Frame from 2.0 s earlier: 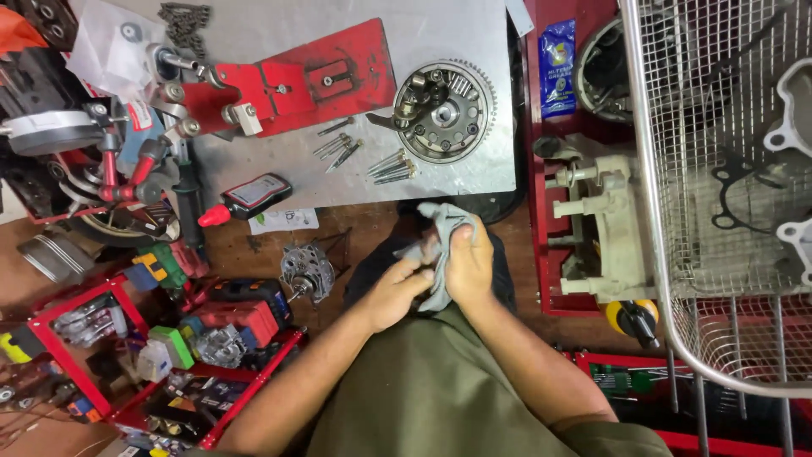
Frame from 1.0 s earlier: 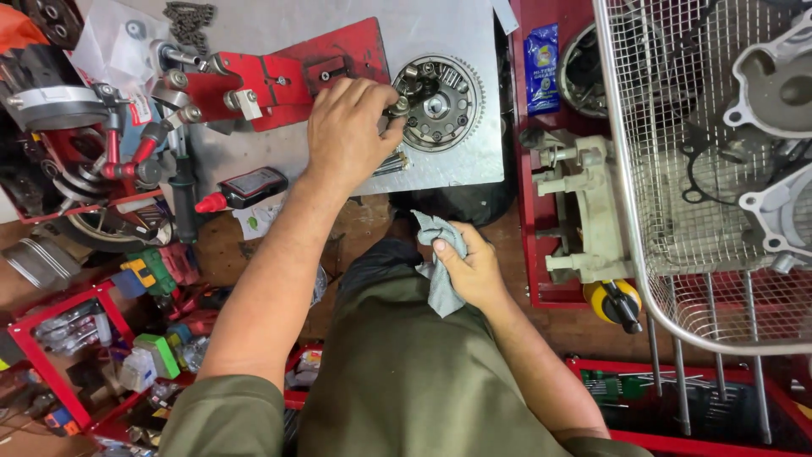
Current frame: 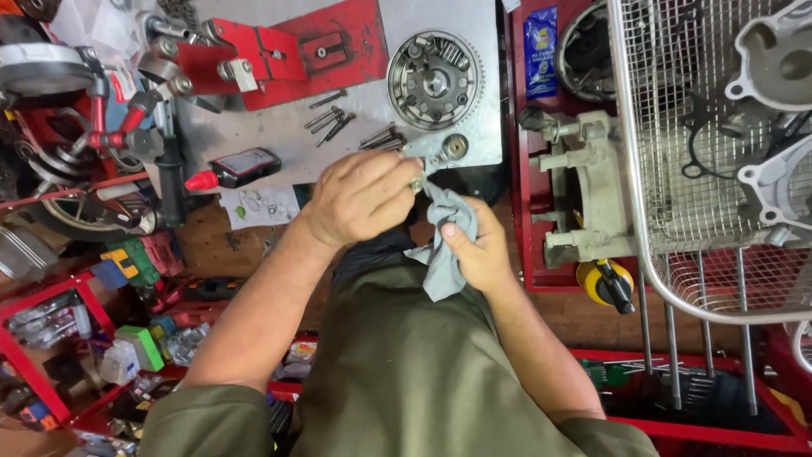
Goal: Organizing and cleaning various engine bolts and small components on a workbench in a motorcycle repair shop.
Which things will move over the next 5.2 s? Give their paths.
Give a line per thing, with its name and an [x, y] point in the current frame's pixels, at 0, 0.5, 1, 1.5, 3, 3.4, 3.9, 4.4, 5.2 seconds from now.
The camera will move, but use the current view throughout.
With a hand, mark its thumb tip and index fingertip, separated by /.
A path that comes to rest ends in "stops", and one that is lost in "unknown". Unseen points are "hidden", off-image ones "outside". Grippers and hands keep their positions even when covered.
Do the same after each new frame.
grey cleaning rag: [444, 244] [450, 256] [420, 196] outside [417, 262] [429, 270] [401, 245] [347, 223] [344, 246]
black tensioner arm with roller: [438, 151] [428, 224] [407, 150] outside hidden hidden outside stops
short brass-coloured pivot bolt: [416, 184] [395, 250] [279, 240] [156, 209] [318, 165] [334, 134] [328, 134] [328, 134] hidden
left hand: [416, 186]/[410, 191] [395, 255]/[388, 256] [289, 242]/[283, 244] [170, 206]/[165, 217] [341, 166]/[322, 157] [346, 152]/[328, 131] [424, 262]/[425, 266] [314, 255]/[355, 255] outside
right hand: [448, 223]/[451, 203] [443, 229]/[454, 198] [414, 158]/[439, 127] outside [414, 251]/[429, 221] [428, 257]/[440, 232] [381, 255]/[381, 245] [349, 221]/[372, 221] [340, 231]/[360, 220]

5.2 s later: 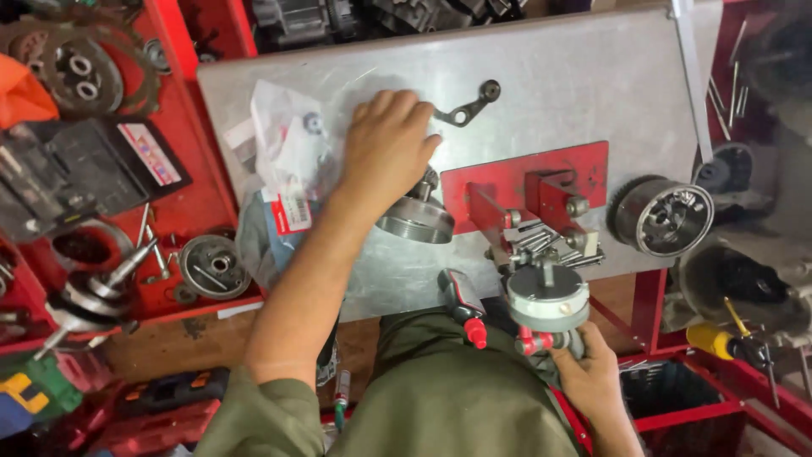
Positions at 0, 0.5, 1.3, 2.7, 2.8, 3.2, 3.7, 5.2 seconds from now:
grey cleaning rag: [558, 358] [553, 348] [558, 341] [559, 350] [559, 350] [556, 346] [522, 358] [650, 397]
black tensioner arm with roller: [464, 110] [494, 92] [533, 115] [472, 116] stops
small clear parts packet with red and white label: hidden hidden hidden [244, 144] [244, 144] [240, 155] [324, 299] [699, 375]
left hand: [438, 143]/[427, 113] [488, 108]/[484, 88] [510, 147]/[526, 111] [324, 182]/[319, 151] [293, 176]/[276, 141] [237, 177]/[232, 172] [281, 306]/[279, 286] [700, 389]/[673, 388]
right hand: [553, 344]/[562, 330] [550, 350]/[557, 325] [553, 343]/[559, 322] [552, 333]/[563, 320] [553, 335]/[563, 326] [552, 340]/[562, 328] [519, 373]/[516, 333] [648, 375]/[638, 352]

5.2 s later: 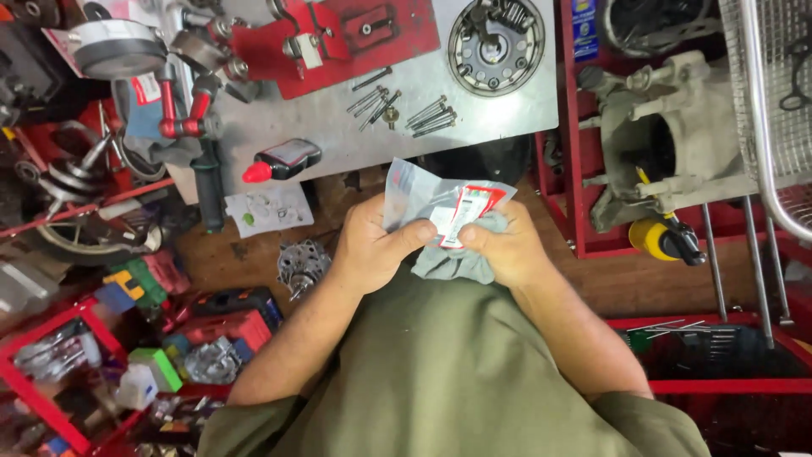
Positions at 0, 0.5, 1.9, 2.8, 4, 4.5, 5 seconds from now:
grey cleaning rag: [457, 258] [489, 248] [399, 238] [389, 240] [195, 230] [210, 232] [224, 231]
small clear parts packet with red and white label: [444, 206] [472, 216] [59, 43] [85, 9] [61, 44] stops
blue plastic parts packet: [146, 104] [146, 104] [146, 104] [146, 104] [104, 181] [190, 208] [209, 209]
left hand: [441, 219]/[424, 223] [463, 244]/[453, 237] [114, 58]/[96, 42] [135, 51]/[125, 16] [87, 220]/[96, 229] [128, 203]/[145, 197] [149, 196]/[151, 191]
right hand: [452, 232]/[454, 211] [477, 218]/[473, 216] [395, 212]/[410, 193] [386, 218]/[404, 202] [180, 214]/[204, 187] [192, 242]/[193, 226] [206, 239]/[207, 222]

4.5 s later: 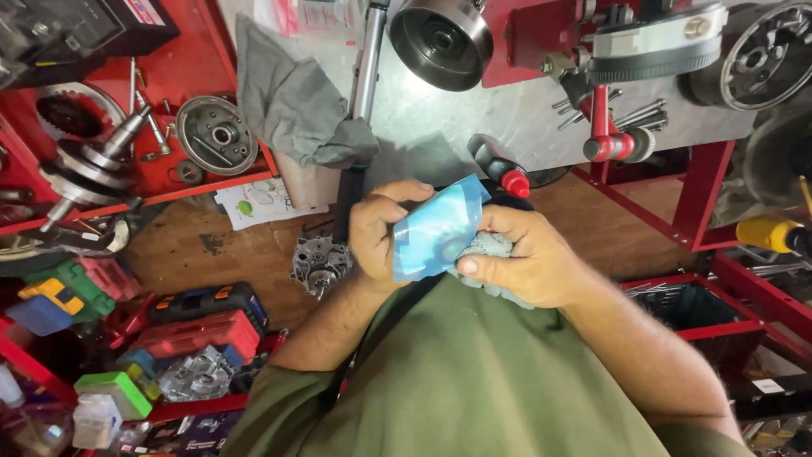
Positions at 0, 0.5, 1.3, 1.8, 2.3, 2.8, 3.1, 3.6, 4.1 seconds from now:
grey cleaning rag: [492, 260] [501, 257] [507, 252] [508, 255] [512, 261] [509, 266] [512, 264] [493, 251] [454, 237]
blue plastic parts packet: [438, 228] [444, 226] [457, 190] [458, 199] [462, 205] [463, 209] [465, 210] [440, 200] [330, 48]
large clear plastic bag with washers: [279, 15] [279, 15] outside outside [267, 94] [217, 96] [233, 53] [292, 78] [254, 66]
left hand: [404, 231]/[402, 219] [423, 220]/[409, 211] [283, 12]/[262, 11] [218, 45]/[210, 36] [187, 99]/[217, 57] [133, 119]/[156, 71] [164, 75]/[184, 28] [281, 84]/[229, 72] [243, 94]/[207, 75]
right hand: [459, 273]/[455, 253] [469, 267]/[465, 245] [482, 256]/[470, 233] [483, 261]/[471, 239] [487, 267]/[477, 245] [487, 269]/[475, 246] [489, 270]/[479, 248] [468, 259]/[457, 238] [436, 247]/[415, 187]

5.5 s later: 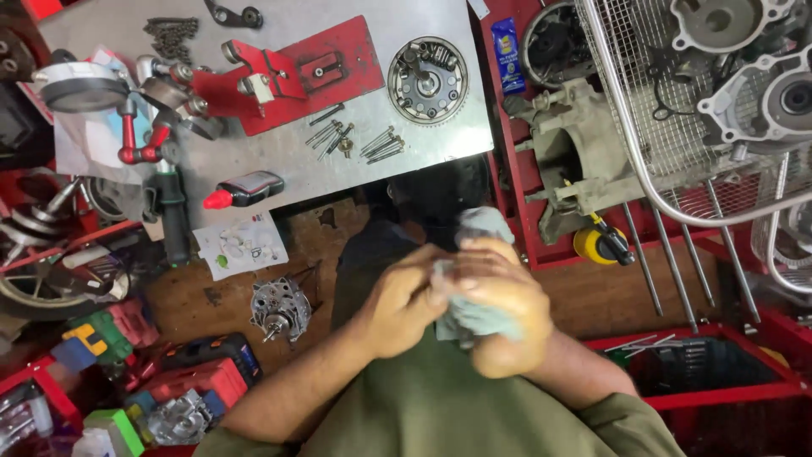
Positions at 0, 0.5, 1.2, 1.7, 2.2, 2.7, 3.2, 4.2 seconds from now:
grey cleaning rag: [476, 279] [469, 290] [419, 231] [315, 236] [117, 248] [133, 138] [133, 138] hidden
left hand: [450, 297]/[470, 293] [464, 267]/[481, 239] [427, 260]/[437, 228] [294, 279]/[315, 260] [115, 254]/[122, 263] [143, 171]/[111, 139] [128, 269]/[129, 236] [372, 289]/[369, 273]
right hand: [477, 350]/[452, 299] [513, 393]/[539, 270] [397, 286]/[395, 267] [331, 260]/[324, 254] [378, 258]/[383, 245] [393, 285]/[407, 277] [465, 302]/[467, 300] [490, 363]/[491, 358]

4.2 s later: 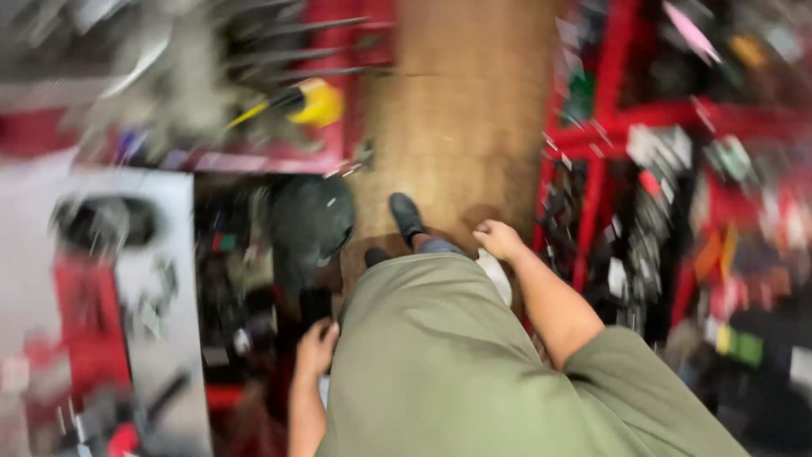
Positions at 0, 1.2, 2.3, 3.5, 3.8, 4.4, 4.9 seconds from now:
left hand: [337, 323]/[332, 319] [379, 234]/[371, 236] [437, 47]/[431, 50] outside outside outside outside
right hand: [474, 233]/[477, 229] [757, 317]/[791, 380] [597, 239]/[615, 257] outside outside outside outside

